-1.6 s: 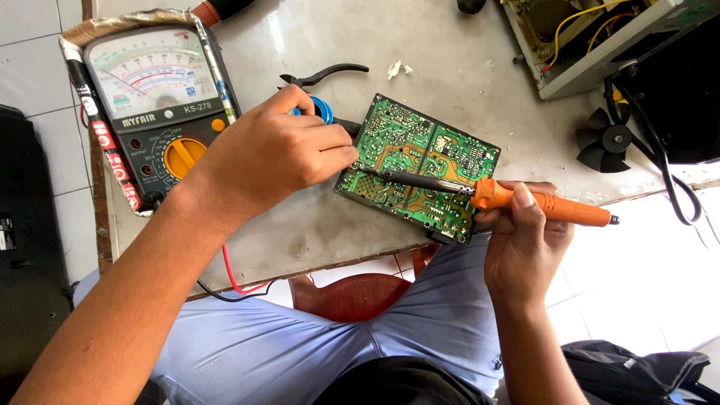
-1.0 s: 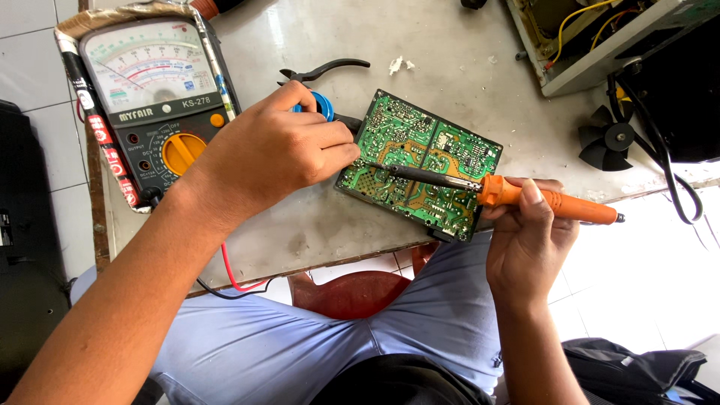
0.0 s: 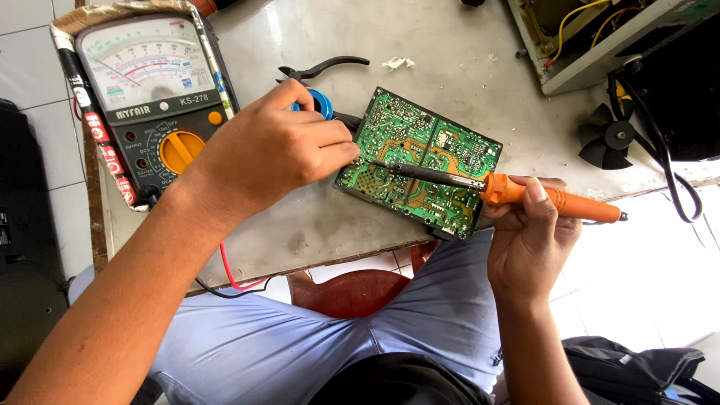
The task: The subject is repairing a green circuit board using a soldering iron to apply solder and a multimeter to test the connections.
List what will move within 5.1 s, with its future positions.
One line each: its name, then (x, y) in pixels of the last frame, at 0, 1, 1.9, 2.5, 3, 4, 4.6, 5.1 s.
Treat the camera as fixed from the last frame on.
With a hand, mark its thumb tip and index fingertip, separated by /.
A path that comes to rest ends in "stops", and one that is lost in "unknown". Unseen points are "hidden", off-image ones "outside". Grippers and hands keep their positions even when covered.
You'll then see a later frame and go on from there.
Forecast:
orange-handled soldering iron: (498, 189) (498, 189) (593, 198) (673, 223) (660, 220) (594, 166) (577, 172) (584, 167)
left hand: (294, 122)/(317, 160) (302, 119)/(318, 161) (354, 157)/(338, 169) (354, 150)/(320, 162) (360, 140)/(353, 154) (367, 141)/(353, 154) (295, 150)/(271, 193) (168, 266)/(184, 275)
right hand: (530, 186)/(518, 186) (530, 184)/(516, 184) (620, 199)/(614, 214) (713, 231)/(686, 228) (699, 225)/(684, 234) (649, 191)/(606, 167) (604, 201)/(577, 199) (647, 183)/(680, 162)

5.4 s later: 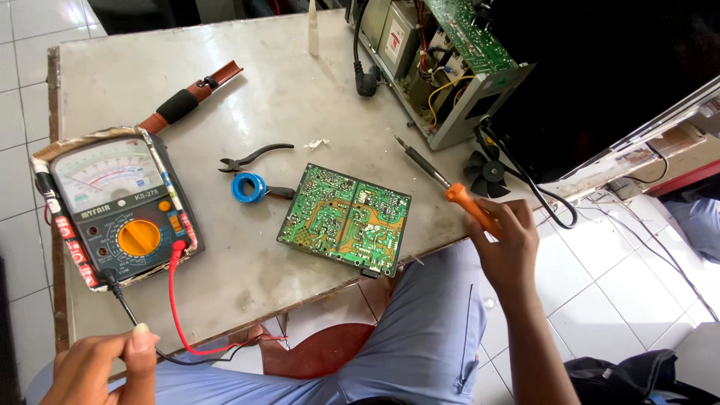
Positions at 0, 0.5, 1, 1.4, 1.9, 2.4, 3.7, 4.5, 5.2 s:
orange-handled soldering iron: (458, 195) (444, 185) stops
multimeter probe with red tip and lead: hidden hidden hidden hidden hidden hidden (215, 297) (250, 287) (265, 298)
multimeter probe with black tip and lead: hidden hidden hidden hidden hidden hidden (500, 325) (352, 247) (351, 249)
left hand: (132, 332)/(146, 340) (136, 336)/(147, 351) (206, 388)/outside (275, 361)/(296, 358) (261, 384)/(285, 332) (317, 339)/(335, 351) (226, 282)/(228, 235) (262, 270)/(252, 237) (280, 273)/(285, 243)
right hand: (469, 216)/(476, 200) (462, 204)/(475, 192) (493, 241)/(491, 241) (299, 396)/(296, 322) (344, 352)/(344, 366) outside/(315, 387) (534, 356)/(496, 300) (325, 244)/(320, 235) (320, 243)/(321, 236)

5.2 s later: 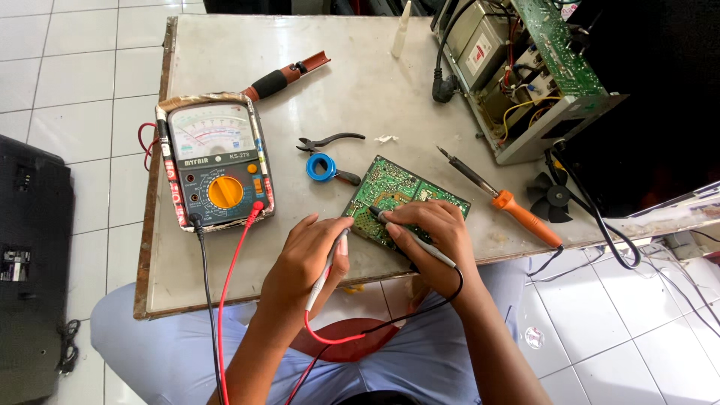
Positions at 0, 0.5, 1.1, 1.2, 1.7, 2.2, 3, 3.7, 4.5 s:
green circuit board: (405, 210) (403, 214) (389, 223) stops
multimeter probe with red tip and lead: (327, 267) (324, 264) (310, 248) (313, 244) (291, 256) (287, 261) stops
multimeter probe with black tip and lead: (414, 239) (461, 237) (462, 230) (452, 231) (441, 235) (438, 245) (435, 247) stops
left hand: (344, 247)/(353, 221) (341, 241)/(344, 213) (320, 236)/(318, 197) (324, 233)/(321, 194) (301, 247)/(315, 213) (294, 253)/(315, 220) (291, 256)/(319, 225) (290, 256)/(321, 223) (303, 242)/(301, 205)
right hand: (387, 227)/(388, 221) (462, 234)/(433, 221) (438, 221)/(434, 214) (430, 223)/(427, 215) (418, 226)/(421, 230) (415, 235)/(419, 239) (424, 236)/(414, 240) stops

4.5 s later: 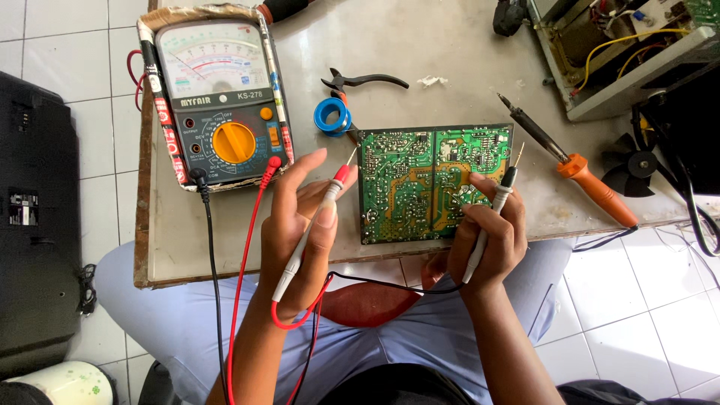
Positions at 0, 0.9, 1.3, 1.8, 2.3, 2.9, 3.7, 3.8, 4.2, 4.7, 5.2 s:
multimeter probe with red tip and lead: (308, 234) (309, 240) (310, 239) (307, 243) (334, 244) (336, 230) (353, 241) stops
multimeter probe with black tip and lead: (489, 225) (503, 238) (503, 239) (502, 238) (501, 237) (495, 187) (476, 201) stops
left hand: (331, 212)/(327, 161) (334, 220)/(346, 184) (334, 216)/(345, 181) (327, 230)/(336, 179) (354, 223)/(361, 188) (358, 207)/(369, 181) (369, 209)/(374, 185) stops
right hand: (478, 206)/(461, 212) (481, 221)/(480, 229) (480, 219)/(479, 227) (480, 221)/(478, 227) (485, 220)/(476, 225) (476, 180)/(453, 138) (432, 172)/(441, 173) (433, 172)/(441, 173) (441, 176)/(449, 178) stops

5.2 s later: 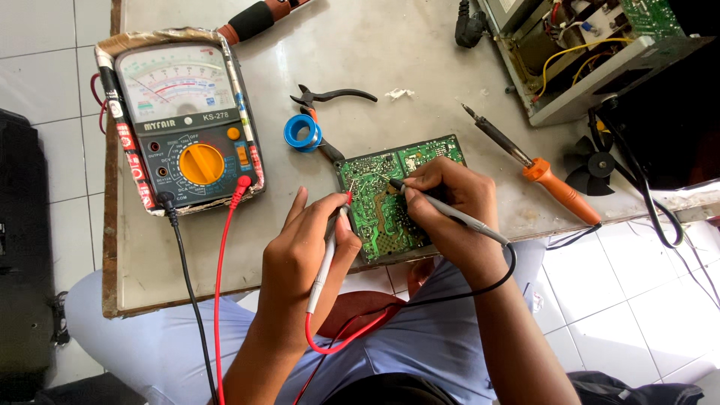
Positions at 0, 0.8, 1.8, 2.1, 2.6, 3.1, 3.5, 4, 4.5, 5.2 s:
multimeter probe with red tip and lead: (328, 253) (329, 253) (329, 254) (328, 254) (329, 253) (328, 254) (328, 253) (328, 254) (332, 254) (373, 234)
left hand: (343, 221)/(349, 200) (344, 223)/(349, 200) (344, 223)/(349, 200) (343, 223)/(349, 200) (345, 223)/(349, 200) (345, 222)/(349, 201) (344, 223)/(348, 200) (343, 223)/(349, 200) (347, 221)/(351, 197) (383, 202)/(387, 182)
right hand: (409, 189)/(416, 190) (402, 190)/(411, 192) (407, 184)/(412, 189) (406, 185)/(412, 189) (406, 185)/(411, 188) (411, 178)/(415, 183) (413, 177)/(417, 182) (423, 177)/(426, 181) stops

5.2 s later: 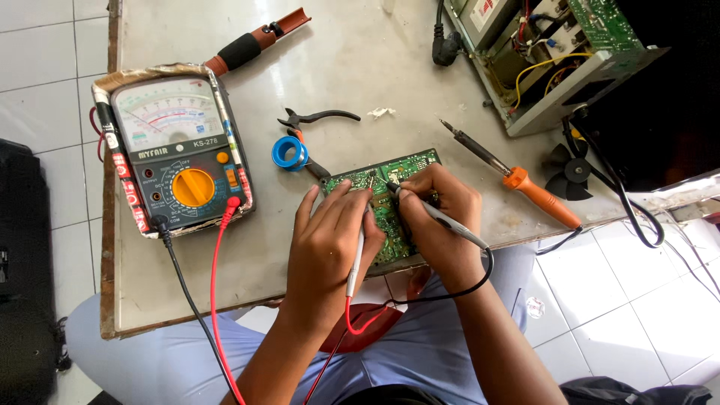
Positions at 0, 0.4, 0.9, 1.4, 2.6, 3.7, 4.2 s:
green circuit board: (386, 211) (386, 211) (386, 211) (394, 207) (370, 191) (377, 198) (377, 198)
multimeter probe with red tip and lead: (359, 245) (360, 244) (360, 243) (335, 203) (314, 206) (316, 215) (316, 215)
multimeter probe with black tip and lead: (438, 215) (436, 215) (437, 213) (461, 197) (436, 173) (434, 187) (432, 187)
left hand: (367, 214)/(370, 195) (367, 214)/(370, 196) (369, 212)/(372, 194) (356, 175)/(363, 159) (308, 187)/(332, 199) (311, 199)/(333, 205) (311, 202)/(332, 204)
right hand: (407, 191)/(409, 194) (405, 191)/(406, 194) (405, 189)/(407, 191) (427, 168)/(422, 167) (385, 171)/(412, 188) (379, 179)/(407, 199) (378, 178)/(406, 201)

